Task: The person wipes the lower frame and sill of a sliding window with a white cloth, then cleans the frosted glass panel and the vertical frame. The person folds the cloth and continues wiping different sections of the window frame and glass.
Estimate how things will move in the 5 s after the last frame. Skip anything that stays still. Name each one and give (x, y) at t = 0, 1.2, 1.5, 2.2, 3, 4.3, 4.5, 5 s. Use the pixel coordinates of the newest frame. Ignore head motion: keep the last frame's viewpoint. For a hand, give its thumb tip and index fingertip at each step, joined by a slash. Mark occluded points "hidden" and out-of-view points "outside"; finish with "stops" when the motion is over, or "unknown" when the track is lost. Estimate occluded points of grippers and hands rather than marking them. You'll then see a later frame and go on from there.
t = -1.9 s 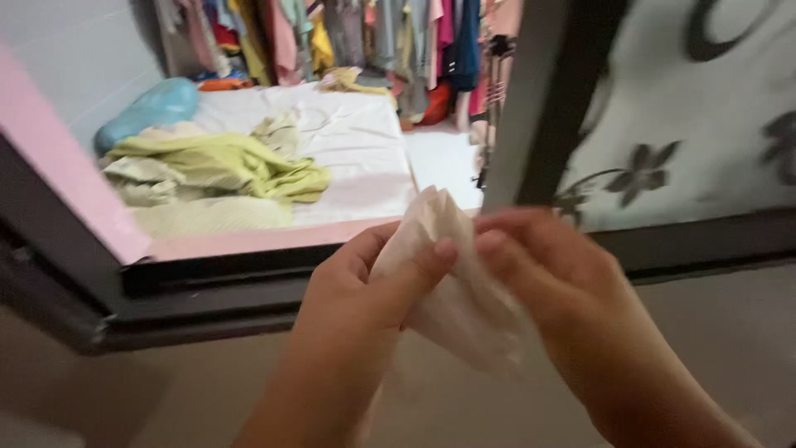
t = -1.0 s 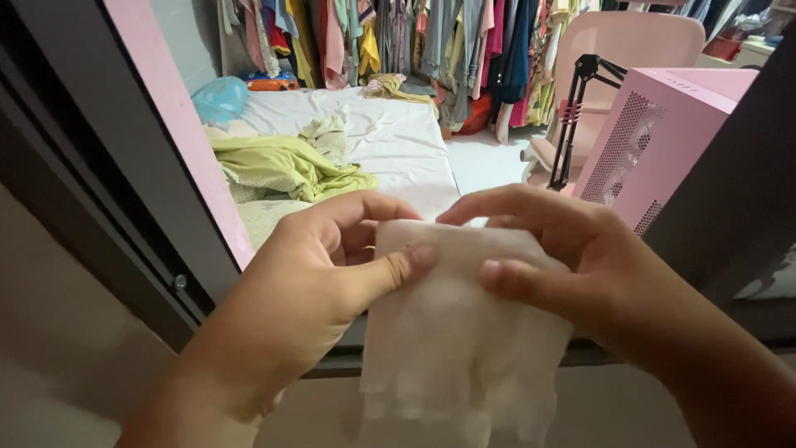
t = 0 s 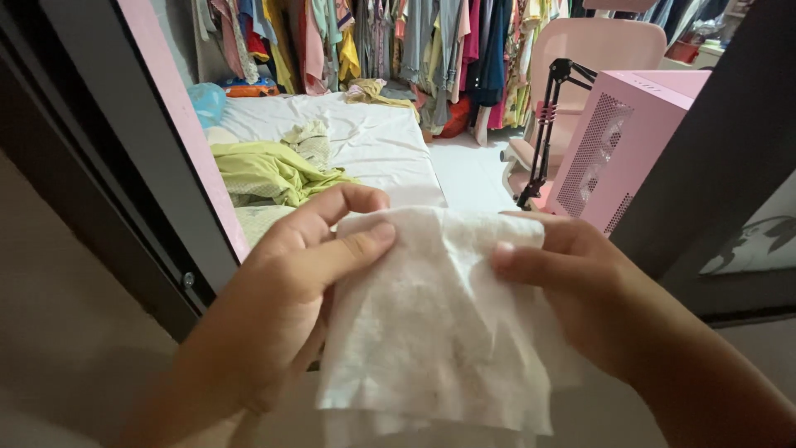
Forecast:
white cloth: (438, 317) (467, 320) (470, 332) (485, 343) (513, 291) (336, 299) (414, 290) (504, 288)
left hand: (388, 228)/(378, 212) (400, 254)/(402, 264) (403, 263)/(409, 278) (468, 294)/(471, 286) (504, 323)/(520, 261) (350, 345)/(340, 296) (431, 341)/(417, 289) (519, 353)/(508, 293)
right hand: (493, 265)/(472, 275) (516, 245)/(521, 238) (516, 268)/(527, 262) (510, 287)/(484, 297) (520, 339)/(509, 271) (358, 358)/(339, 303) (437, 346)/(415, 300) (521, 340)/(506, 301)

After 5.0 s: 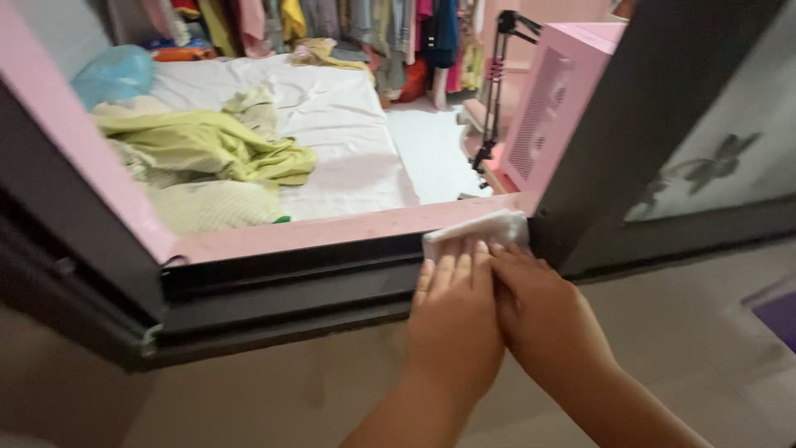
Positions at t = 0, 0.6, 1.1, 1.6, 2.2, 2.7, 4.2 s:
white cloth: (476, 239) (363, 268) (303, 278) (461, 258) (452, 259) (322, 274) (420, 284)
left hand: (492, 301)/(480, 243) (377, 333)/(365, 274) (299, 337)/(309, 281) (470, 312)/(467, 267) (461, 325)/(455, 267) (322, 309)/(335, 293) (381, 270)/(396, 251)
right hand: (494, 288)/(479, 251) (384, 312)/(370, 283) (334, 328)/(312, 298) (484, 314)/(461, 281) (468, 315)/(443, 275) (342, 319)/(324, 297) (434, 285)/(426, 268)

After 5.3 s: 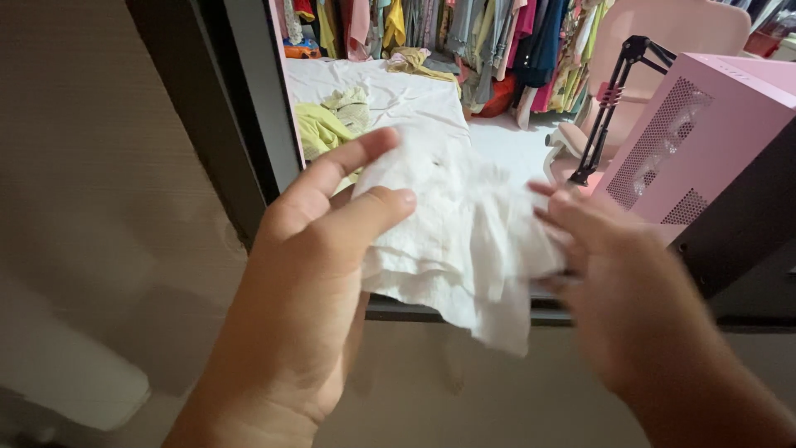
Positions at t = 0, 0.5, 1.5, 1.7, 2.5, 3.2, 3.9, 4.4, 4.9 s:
white cloth: (454, 236) (483, 252) (453, 289) (440, 331) (384, 351) (425, 349) (376, 246) (525, 254) (604, 224)
left hand: (406, 195)/(405, 133) (455, 209)/(470, 141) (426, 256)/(452, 183) (395, 302)/(426, 238) (342, 340)/(372, 277) (385, 328)/(422, 268) (394, 294)/(410, 267) (447, 326)/(471, 315) (468, 322)/(489, 309)
right hand: (545, 222)/(506, 191) (495, 182)/(489, 170) (485, 196)/(475, 215) (462, 206)/(457, 229) (422, 222)/(413, 226) (440, 292)/(405, 283) (430, 267)/(389, 256) (561, 279)/(535, 255) (615, 255)/(604, 252)

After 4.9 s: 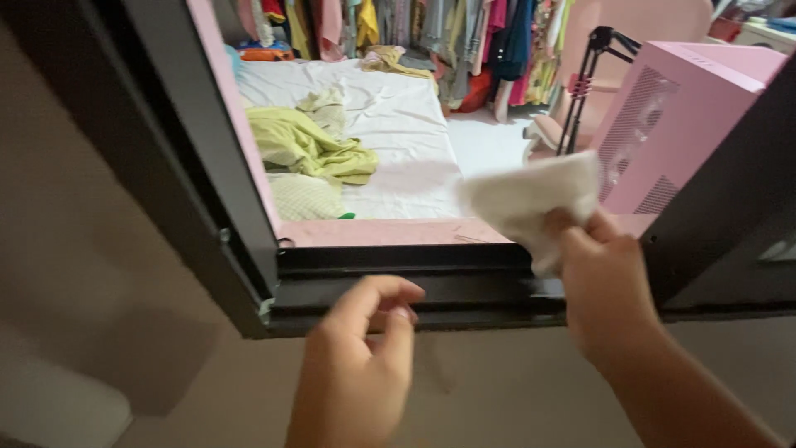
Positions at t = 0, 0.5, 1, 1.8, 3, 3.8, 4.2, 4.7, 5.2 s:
white cloth: (537, 205) (539, 181) (506, 248) (491, 291) (376, 239) (438, 253) (417, 253) (524, 245) (387, 250)
left hand: (398, 313)/(420, 299) (407, 200)/(430, 197) (481, 249)/(491, 225) (416, 244)/(472, 250) (364, 288)/(358, 234) (356, 290)/(348, 236) (350, 291)/(341, 237) (349, 288)/(342, 233) (345, 291)/(336, 237)
right hand: (549, 235)/(540, 233) (579, 179)/(548, 158) (537, 240)/(523, 220) (579, 293)/(544, 287) (383, 322)/(376, 251) (414, 286)/(440, 228) (414, 288)/(424, 230) (512, 272)/(527, 228) (390, 305)/(394, 242)

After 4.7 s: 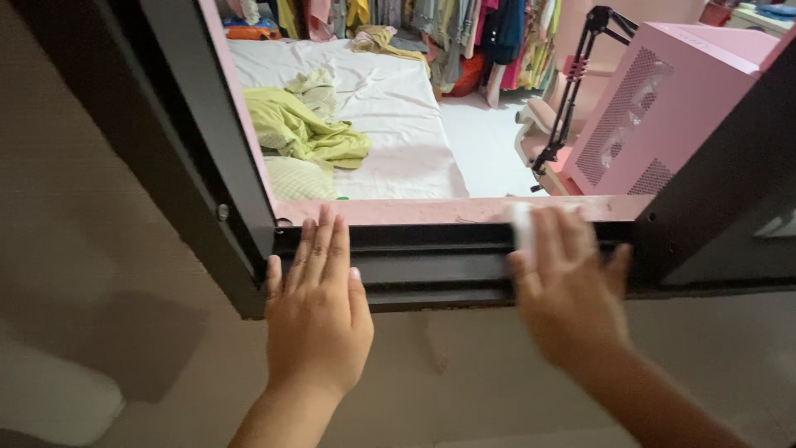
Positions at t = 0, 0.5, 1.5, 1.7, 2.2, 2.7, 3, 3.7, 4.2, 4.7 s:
white cloth: (529, 231) (390, 235) (389, 243) (403, 241) (516, 229) (514, 232) (416, 235) (524, 238) (489, 236) (388, 249)
left hand: (350, 274)/(342, 217) (345, 278)/(336, 221) (359, 287)/(347, 228) (367, 285)/(358, 222) (514, 270)/(520, 216) (509, 268)/(511, 218) (423, 271)/(410, 218) (516, 276)/(517, 224) (479, 291)/(482, 229) (394, 300)/(392, 237)
right hand: (517, 259)/(532, 214) (392, 292)/(397, 227) (399, 297)/(386, 238) (416, 291)/(398, 237) (507, 301)/(512, 239) (518, 305)/(522, 240) (434, 288)/(418, 239) (532, 292)/(520, 245) (500, 308)/(491, 247) (401, 333)/(391, 265)

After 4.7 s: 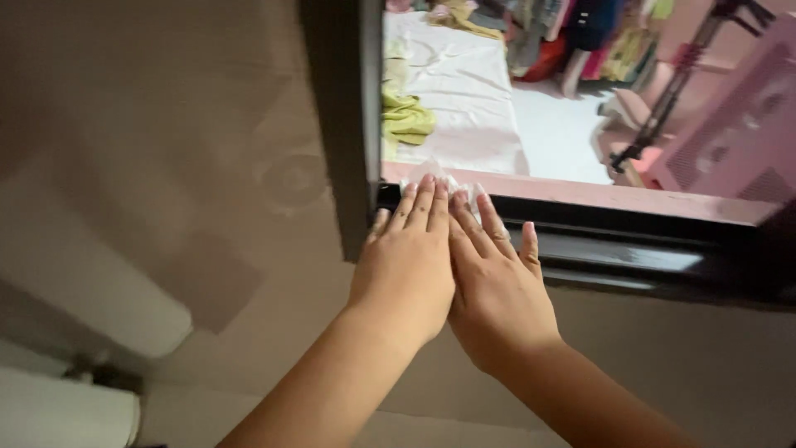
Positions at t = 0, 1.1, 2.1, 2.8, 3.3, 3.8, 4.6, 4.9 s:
white cloth: (443, 193) (432, 194) (511, 214) (578, 229) (559, 230) (422, 210) (567, 220) (496, 218)
left hand: (442, 243)/(446, 184) (422, 252)/(425, 193) (506, 267)/(510, 214) (534, 284)/(563, 217) (540, 271)/(545, 222) (414, 253)/(407, 203) (565, 261)/(553, 209) (472, 263)/(466, 228)
right hand: (449, 270)/(445, 207) (447, 257)/(432, 215) (529, 288)/(515, 236) (612, 284)/(579, 230) (580, 283)/(565, 237) (440, 261)/(430, 213) (603, 267)/(573, 221) (555, 260)/(493, 226)

